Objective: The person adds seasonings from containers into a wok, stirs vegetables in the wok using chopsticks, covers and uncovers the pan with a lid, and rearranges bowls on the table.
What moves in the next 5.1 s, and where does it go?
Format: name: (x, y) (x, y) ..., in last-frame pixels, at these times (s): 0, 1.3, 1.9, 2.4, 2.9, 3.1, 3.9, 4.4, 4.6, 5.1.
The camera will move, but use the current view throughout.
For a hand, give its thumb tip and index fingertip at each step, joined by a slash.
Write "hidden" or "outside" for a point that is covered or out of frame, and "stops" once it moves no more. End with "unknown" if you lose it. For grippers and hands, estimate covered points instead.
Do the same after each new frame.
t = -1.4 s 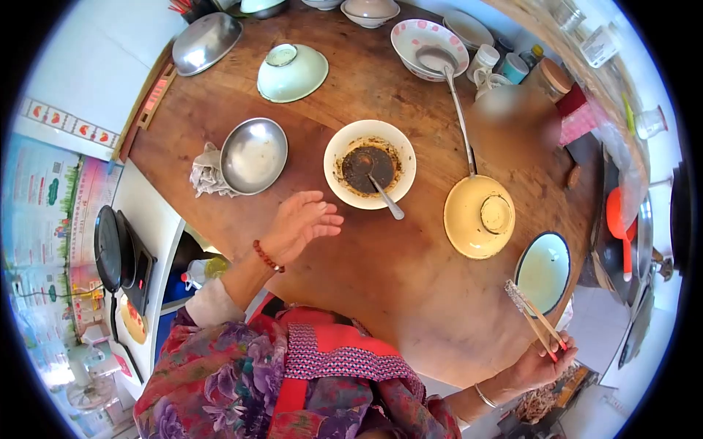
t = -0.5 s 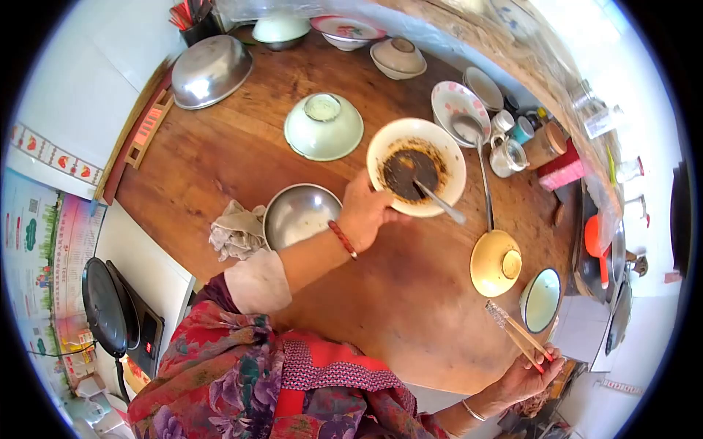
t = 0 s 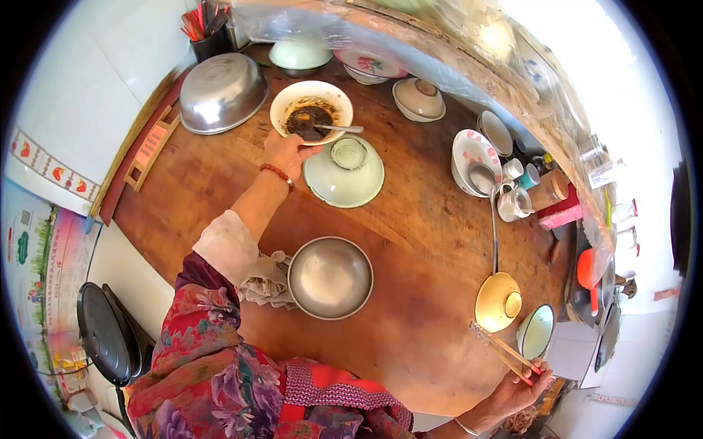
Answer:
white bowl of dark sauce with spoon: (312, 113) (305, 97) stops
pale green enamel bowl: (345, 170) (352, 173) (307, 155) (435, 237) (437, 272) stops
wooden chopsticks with red ends: (504, 352) (495, 350) (495, 344) (508, 359) (500, 383) (507, 390) (502, 363) (497, 374) (511, 380) (533, 375)
left hand: (304, 139)/(302, 121) (350, 170)/(352, 140) (275, 142)/(302, 132) (443, 221)/(436, 198) (451, 285)/(460, 263) (450, 293)/(462, 269) (364, 358)/(362, 339) (370, 363)/(368, 345) (430, 356)/(440, 338) (510, 316)/(521, 302)
right hand: (551, 375)/(543, 370) (543, 369)/(537, 362) (540, 361)/(532, 355) (542, 374)/(535, 370) (540, 398)/(537, 394) (542, 402)/(539, 399) (544, 361)/(539, 361) (538, 380)/(533, 379) (546, 388)/(543, 386) (558, 387)/(556, 382)

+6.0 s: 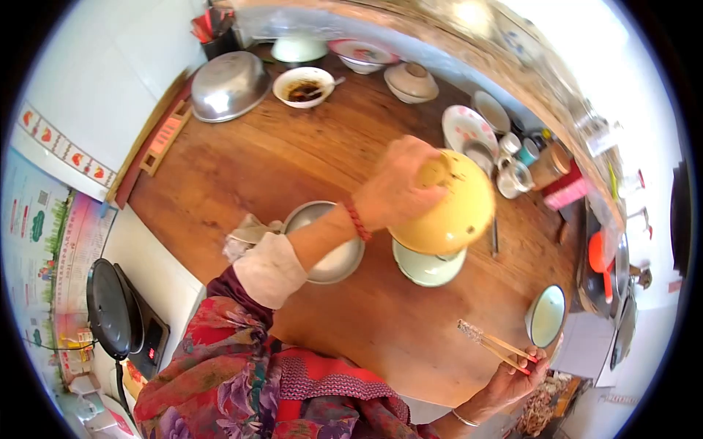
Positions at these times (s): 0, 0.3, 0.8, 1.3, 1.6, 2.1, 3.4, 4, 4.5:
yellow enamel bowl: (443, 203) (300, 111) (306, 88) (306, 88) (304, 87) (301, 86) (320, 75) stops
wooden chopsticks with red ends: (497, 346) (453, 311) (440, 285) (434, 283) (436, 286) (440, 290) (434, 284) (430, 282) (425, 286)
left hand: (435, 189)/(433, 157) (291, 105)/(284, 85) (296, 78)/(297, 65) (296, 81)/(290, 66) (290, 80)/(279, 66) (309, 107)/(307, 72) (326, 90)/(332, 61) (321, 98)/(314, 62) (250, 240)/(239, 213)
right hand: (547, 361)/(541, 358) (518, 325)/(509, 322) (509, 296)/(496, 290) (499, 289)/(490, 284) (501, 294)/(491, 288) (509, 298)/(497, 290) (499, 291)/(492, 281) (496, 286)/(486, 281) (494, 281)/(484, 277)

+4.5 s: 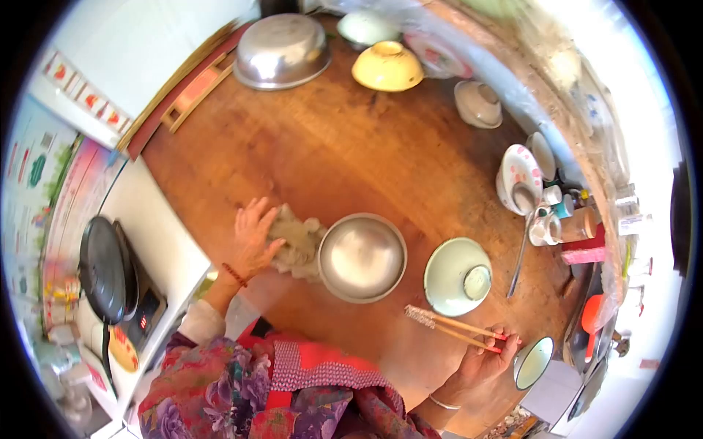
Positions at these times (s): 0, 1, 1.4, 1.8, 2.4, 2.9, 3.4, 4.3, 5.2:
wooden chopsticks with red ends: (455, 327) (448, 340) (420, 332) (377, 341) (199, 340) (160, 291) (154, 259) (262, 254) (155, 235)
beige dishcloth: (294, 243) (281, 187) (284, 274) (282, 276) (234, 291) stops
round black wok lid: (101, 269) (101, 269) (101, 269) (101, 269) (101, 269) (107, 269) (98, 275) (166, 178) (199, 183)
left hand: (281, 236)/(275, 205) (278, 194)/(279, 179) (274, 293)/(276, 283) (276, 296)/(274, 285) (115, 315)/(107, 312) (91, 279)/(89, 276) (78, 282)/(76, 280) (134, 159)/(131, 159) (142, 287)/(142, 277)
right hand: (515, 338)/(509, 334) (508, 338)/(500, 342) (488, 318)/(480, 320) (453, 328)/(436, 335) (220, 344)/(205, 346) (168, 272)/(159, 277) (155, 230)/(152, 237) (314, 252)/(291, 248) (157, 209)/(156, 211)

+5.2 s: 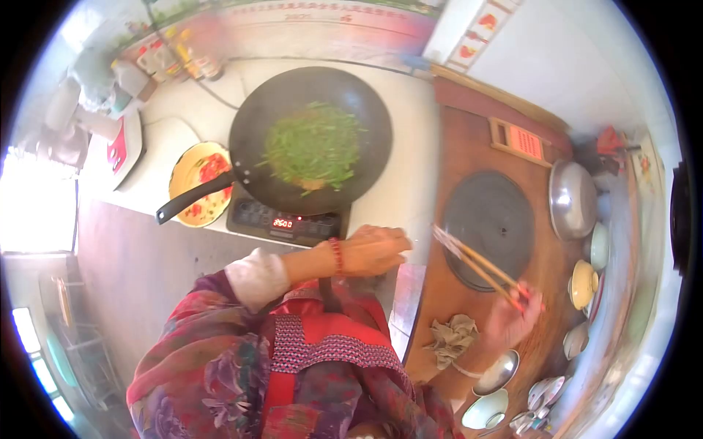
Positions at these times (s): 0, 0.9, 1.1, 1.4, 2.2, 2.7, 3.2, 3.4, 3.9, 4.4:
wooden chopsticks with red ends: (483, 267) (275, 144) (309, 109) (306, 133) (321, 136) (308, 105) (344, 109) (307, 129) (311, 108) (275, 182)
left hand: (400, 259)/(405, 248) (228, 256)/(233, 250) (224, 260)/(228, 255) (226, 264)/(231, 261) (220, 265)/(226, 261) (213, 266)/(218, 263) (219, 272)/(224, 269) stops
right hand: (538, 299)/(533, 292) (282, 143)/(281, 141) (321, 105)/(322, 105) (319, 121)/(319, 122) (337, 128)/(336, 128) (320, 95)/(320, 97) (359, 99)/(358, 102) (324, 113)/(325, 114) (322, 93)/(323, 96) (293, 170)/(293, 170)

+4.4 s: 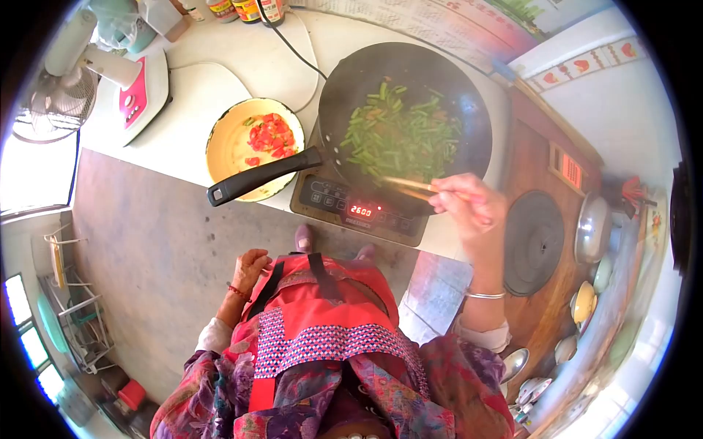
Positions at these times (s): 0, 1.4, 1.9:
wooden chopsticks with red ends: (423, 190) (415, 145) (455, 122)
left hand: (265, 258)/(268, 254) (257, 263)/(259, 259) (254, 270)/(256, 266)
right hand: (451, 184)/(448, 182) (435, 145)/(431, 141) (486, 107)/(480, 108)

